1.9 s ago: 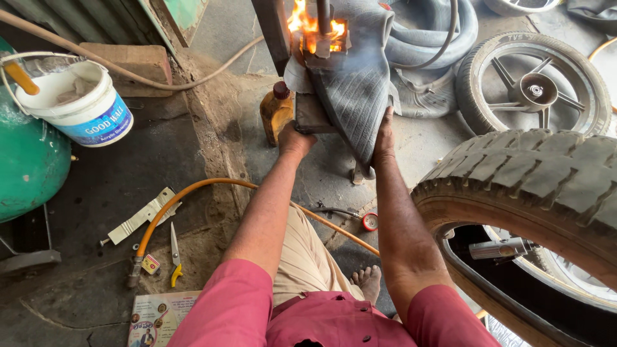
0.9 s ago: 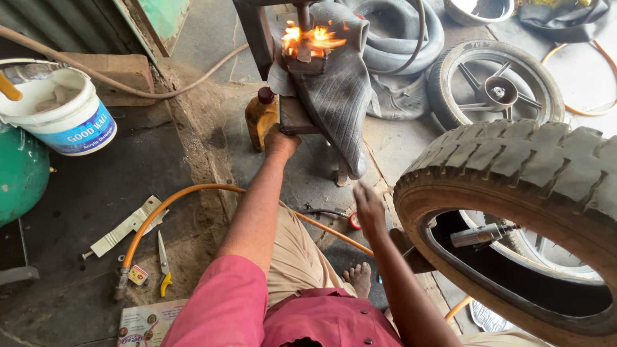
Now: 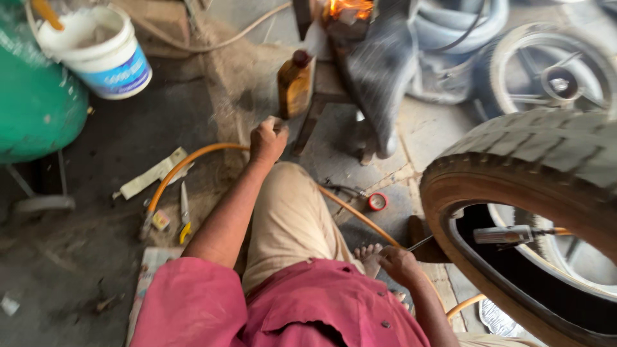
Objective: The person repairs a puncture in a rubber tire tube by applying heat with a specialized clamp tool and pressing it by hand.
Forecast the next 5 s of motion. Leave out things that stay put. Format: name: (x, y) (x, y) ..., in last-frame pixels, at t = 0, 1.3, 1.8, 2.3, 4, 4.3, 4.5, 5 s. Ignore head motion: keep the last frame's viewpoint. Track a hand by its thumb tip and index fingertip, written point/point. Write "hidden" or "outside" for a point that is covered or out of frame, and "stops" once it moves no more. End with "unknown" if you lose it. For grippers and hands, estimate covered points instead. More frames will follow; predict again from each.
grey rubber inner tube: (378, 72) (378, 72) (376, 58) (383, 47) (378, 53) stops
left hand: (287, 127)/(281, 125) (252, 166)/(239, 153) (359, 91)/(351, 59) (351, 79)/(347, 59) stops
right hand: (379, 259)/(382, 255) (374, 244)/(376, 233) (355, 93)/(364, 71) (352, 76)/(360, 63) stops

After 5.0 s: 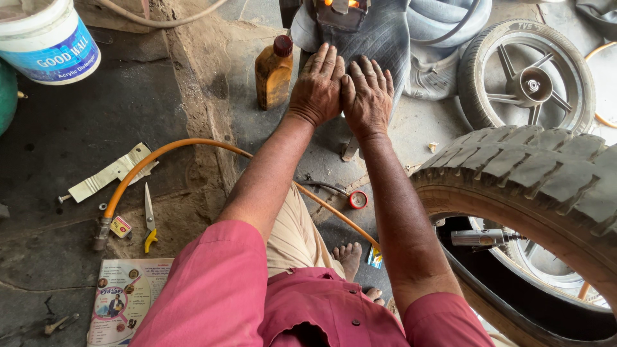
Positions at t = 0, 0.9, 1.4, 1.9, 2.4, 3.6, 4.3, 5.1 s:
grey rubber inner tube: (371, 46) (370, 48) (362, 54) (369, 45) (367, 61) (365, 42) stops
left hand: (344, 77)/(338, 55) (344, 75)/(336, 54) (352, 69)/(336, 36) (351, 73)/(346, 47) (350, 72)/(340, 54) (347, 66)/(339, 54) (343, 67)/(336, 52) (345, 65)/(336, 50)
right hand: (347, 77)/(355, 62) (346, 77)/(353, 62) (372, 42)/(378, 29) (355, 56)/(366, 42) (398, 27)/(392, 15) (367, 55)/(375, 37) stops

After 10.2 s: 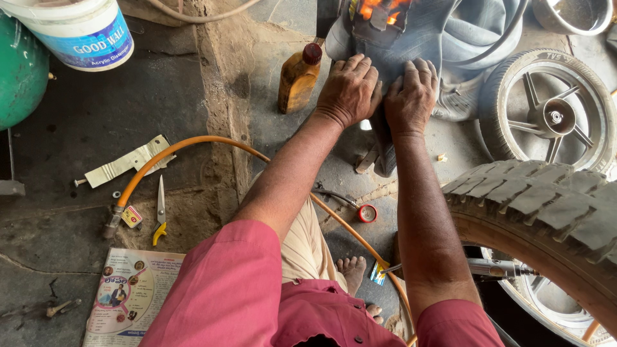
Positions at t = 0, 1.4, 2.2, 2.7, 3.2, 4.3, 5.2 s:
grey rubber inner tube: (399, 58) (401, 77) (402, 83) (401, 83) (398, 82) (397, 65) (398, 68)
right hand: (402, 78)/(410, 63) (439, 94)/(404, 85) (431, 103)/(401, 91) (430, 104)/(395, 90) (438, 100)/(427, 105) (382, 80)/(393, 62) (381, 81)/(392, 71)

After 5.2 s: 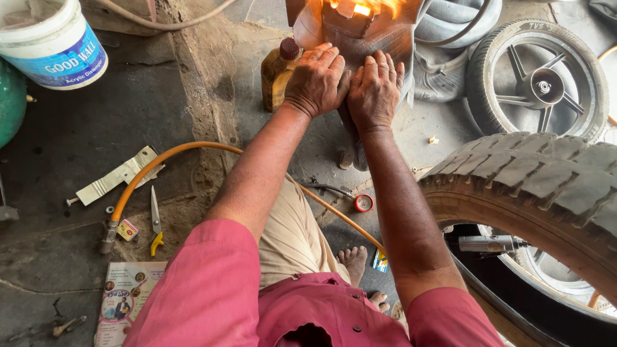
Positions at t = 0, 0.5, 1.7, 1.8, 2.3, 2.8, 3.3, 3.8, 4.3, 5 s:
grey rubber inner tube: (373, 53) (366, 51) (360, 55) (359, 57) (361, 55) (362, 55) (362, 54) (365, 51) (373, 53) (365, 58)
left hand: (345, 73)/(337, 58) (194, 62)/(191, 60) outside (58, 2)/outside (65, 17)/(45, 17) (68, 23)/(51, 19) (94, 29)/(68, 36) (188, 60)/(155, 70) (94, 13)/(68, 8) (60, 13)/(41, 21)

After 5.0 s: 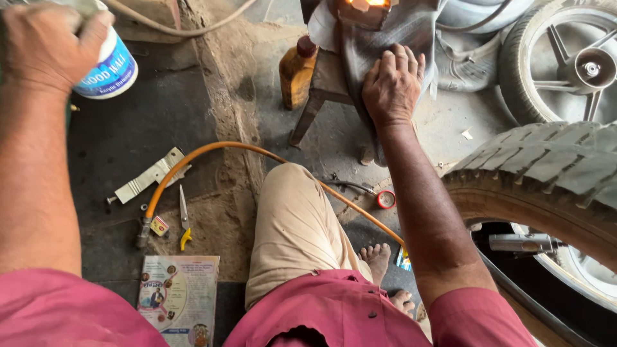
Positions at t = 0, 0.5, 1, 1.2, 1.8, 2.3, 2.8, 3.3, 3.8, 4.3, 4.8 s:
left hand: (93, 30)/(76, 39) (93, 36)/(79, 45) (270, 64)/(252, 85) (302, 60)/(300, 84) (321, 56)/(322, 78) (318, 54)/(318, 76) (318, 56)/(320, 77) (319, 55)/(321, 77) (322, 54)/(321, 73) (316, 46)/(293, 45) (199, 3)/outside

